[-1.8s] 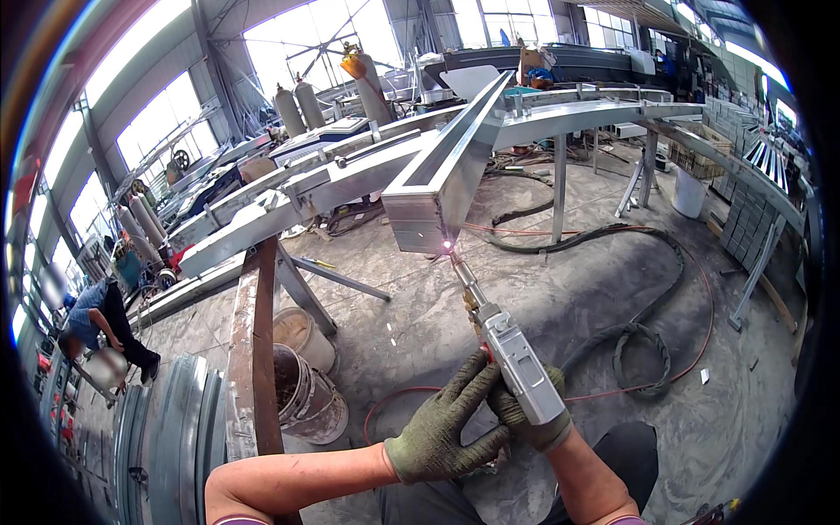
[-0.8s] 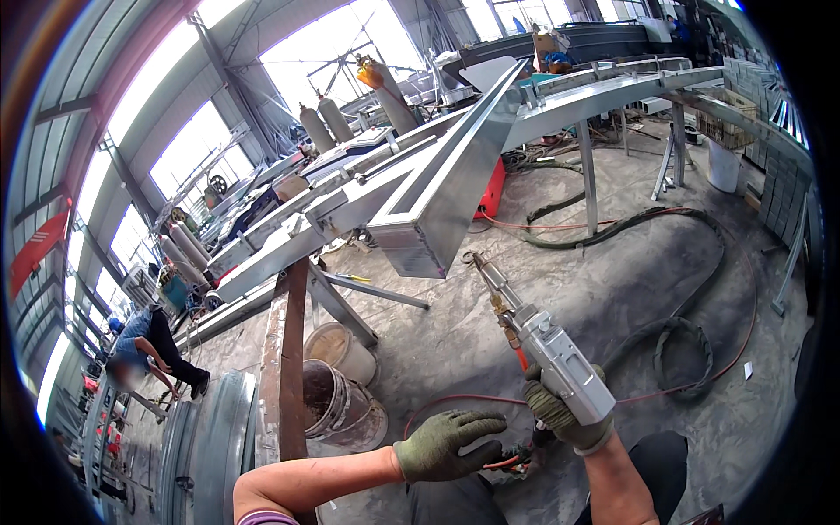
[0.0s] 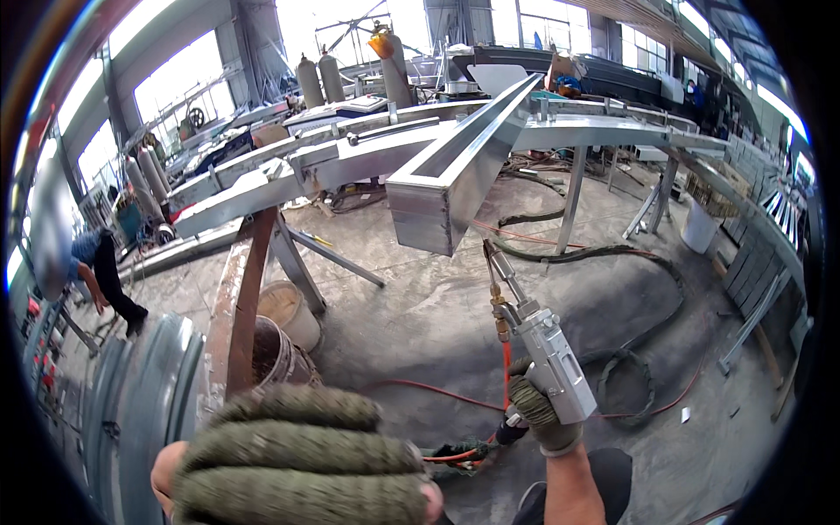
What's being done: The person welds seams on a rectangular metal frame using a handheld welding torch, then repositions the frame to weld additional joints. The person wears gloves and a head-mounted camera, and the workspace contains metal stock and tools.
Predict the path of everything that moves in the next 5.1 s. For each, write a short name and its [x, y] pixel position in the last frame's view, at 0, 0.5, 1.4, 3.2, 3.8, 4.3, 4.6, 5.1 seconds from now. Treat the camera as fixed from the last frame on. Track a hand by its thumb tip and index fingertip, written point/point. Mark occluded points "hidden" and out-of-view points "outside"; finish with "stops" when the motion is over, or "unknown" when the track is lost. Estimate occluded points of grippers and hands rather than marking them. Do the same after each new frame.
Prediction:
handheld welding torch: [545, 348] [548, 342] [542, 339] [515, 362] [543, 344] [578, 325] [554, 347] [655, 321]
left hand: outside outside outside [462, 383]/[451, 348] [451, 385]/[432, 322] [425, 391]/[428, 369] [392, 392]/[392, 380] [485, 506]/[477, 480]
right hand: [515, 384]/[510, 366] [514, 386]/[521, 360] [508, 385]/[516, 359] [507, 412]/[496, 372] [514, 385]/[506, 364] [544, 364]/[541, 352] [530, 373]/[532, 369] [629, 330]/[632, 333]

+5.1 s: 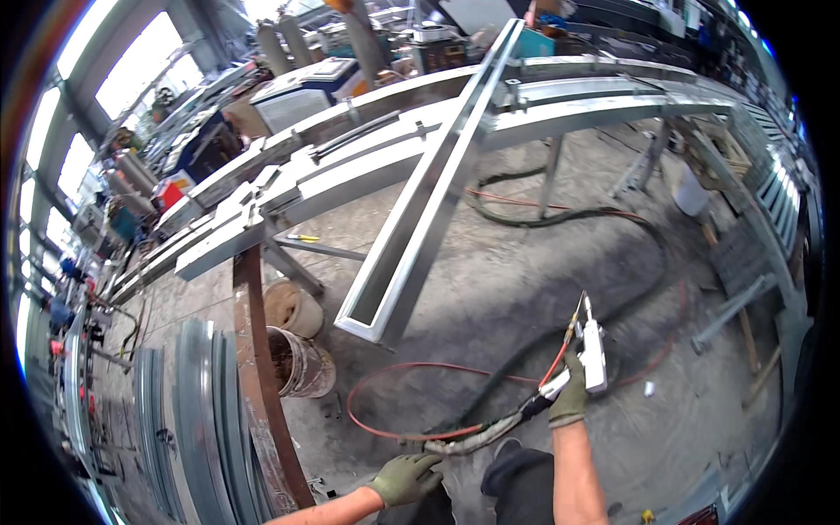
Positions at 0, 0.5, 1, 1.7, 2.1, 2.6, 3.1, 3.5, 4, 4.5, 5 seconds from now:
handheld welding torch: [593, 348] hidden [717, 447] [683, 384] [679, 404] [690, 317] [690, 253] [717, 231] [672, 231] [676, 221] [679, 175]
long rectangular metal frame: [436, 184] [436, 184] [436, 184] [436, 184] [485, 101] [489, 88] [497, 77] [491, 91] [482, 108] [477, 107] [517, 88]
left hand: [442, 478]/[439, 458] outside/[403, 514] [386, 511]/[377, 490] [395, 386]/[370, 350] [482, 214]/[459, 191] [485, 164]/[462, 153] [501, 111]/[476, 114] [493, 118]/[474, 117] [465, 124]/[457, 143] [450, 125]/[441, 156] [482, 90]/[470, 111]

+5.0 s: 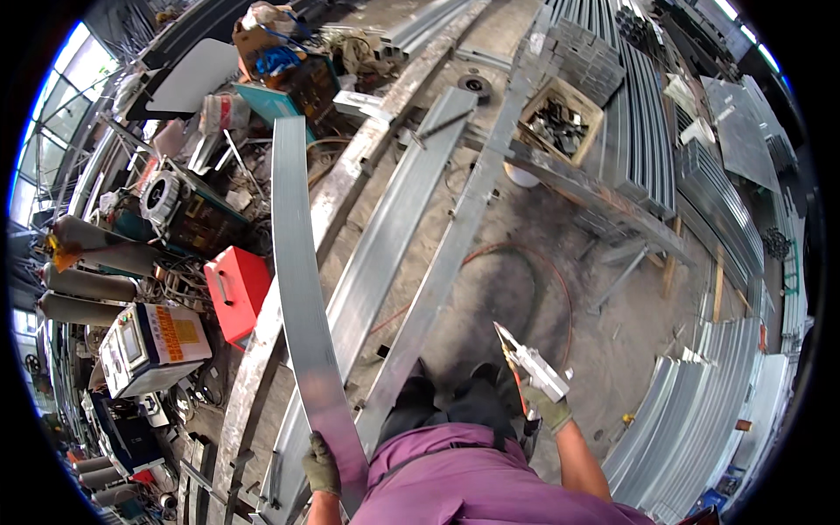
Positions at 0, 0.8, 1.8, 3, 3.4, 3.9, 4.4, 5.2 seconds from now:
handheld welding torch: [534, 366] [561, 383] [542, 407] [554, 396] [574, 392] [603, 373] [621, 333] [617, 297]
long rectangular metal frame: [310, 341] [413, 367] [367, 356] [425, 326] [420, 323] [410, 310] [425, 311] [483, 288]
left hand: [315, 433]/[330, 458] [369, 421]/[361, 426] [329, 365]/[311, 373] [438, 338]/[428, 301] [423, 343]/[415, 300] [403, 305]/[403, 298] [434, 302]/[429, 273] [598, 300]/[594, 277]
right hand: [522, 390]/[522, 388] [541, 399]/[542, 397] [522, 426]/[524, 427] [538, 411]/[540, 405] [561, 407]/[563, 399] [591, 385]/[592, 381] [608, 343]/[611, 338] [605, 304]/[608, 300]

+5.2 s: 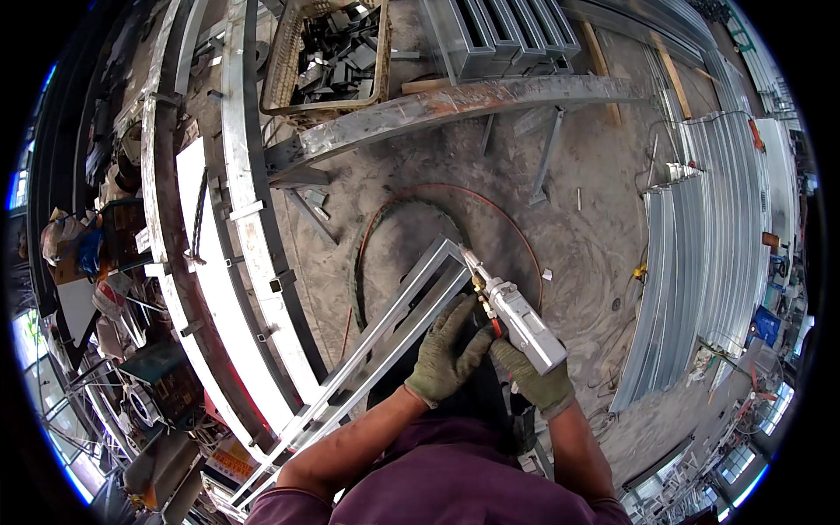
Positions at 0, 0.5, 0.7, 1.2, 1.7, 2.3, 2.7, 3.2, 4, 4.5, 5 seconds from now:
handheld welding torch: [516, 316] [507, 318] [505, 316] [502, 321] [500, 324] [499, 325] [508, 328] [503, 326] [495, 324] stops
right hand: [493, 351]/[501, 331] [479, 346]/[490, 325] [477, 347]/[487, 328] [478, 351]/[489, 331] [474, 352]/[484, 340] [474, 355]/[483, 344] [479, 358]/[490, 340] [476, 354]/[487, 334] [474, 348]/[480, 323] [471, 348]/[480, 332] [474, 348]/[482, 336]

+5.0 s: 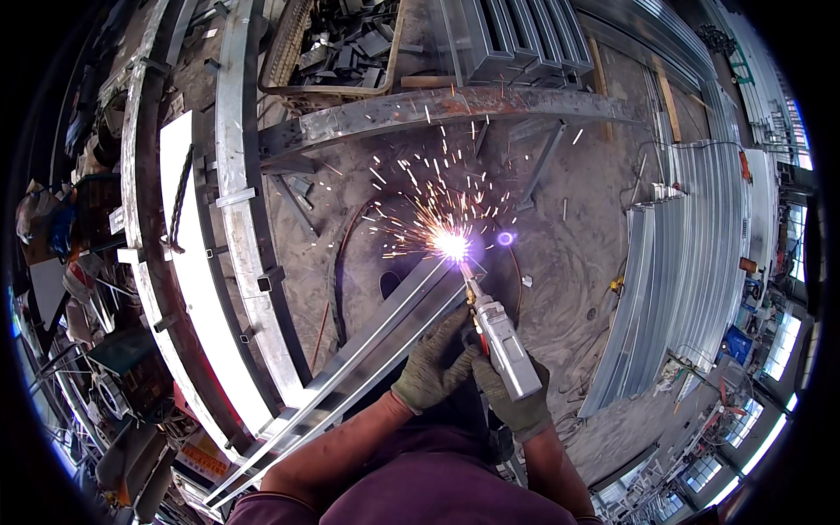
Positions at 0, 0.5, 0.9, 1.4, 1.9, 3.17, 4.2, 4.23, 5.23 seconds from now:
handheld welding torch: [501, 337] [502, 341] [502, 343] [520, 343] [577, 288] [565, 242] [566, 248] stops
left hand: [476, 354]/[469, 309] [476, 352]/[472, 312] [474, 350]/[472, 315] [475, 354]/[476, 328] [355, 346]/[334, 340] [340, 332]/[335, 338] stops
right hand: [478, 360]/[486, 348] [478, 368]/[488, 352] [479, 369]/[488, 354] [495, 368]/[507, 361] [571, 329]/[568, 309] [594, 266]/[581, 264] [592, 273]/[577, 263] stops

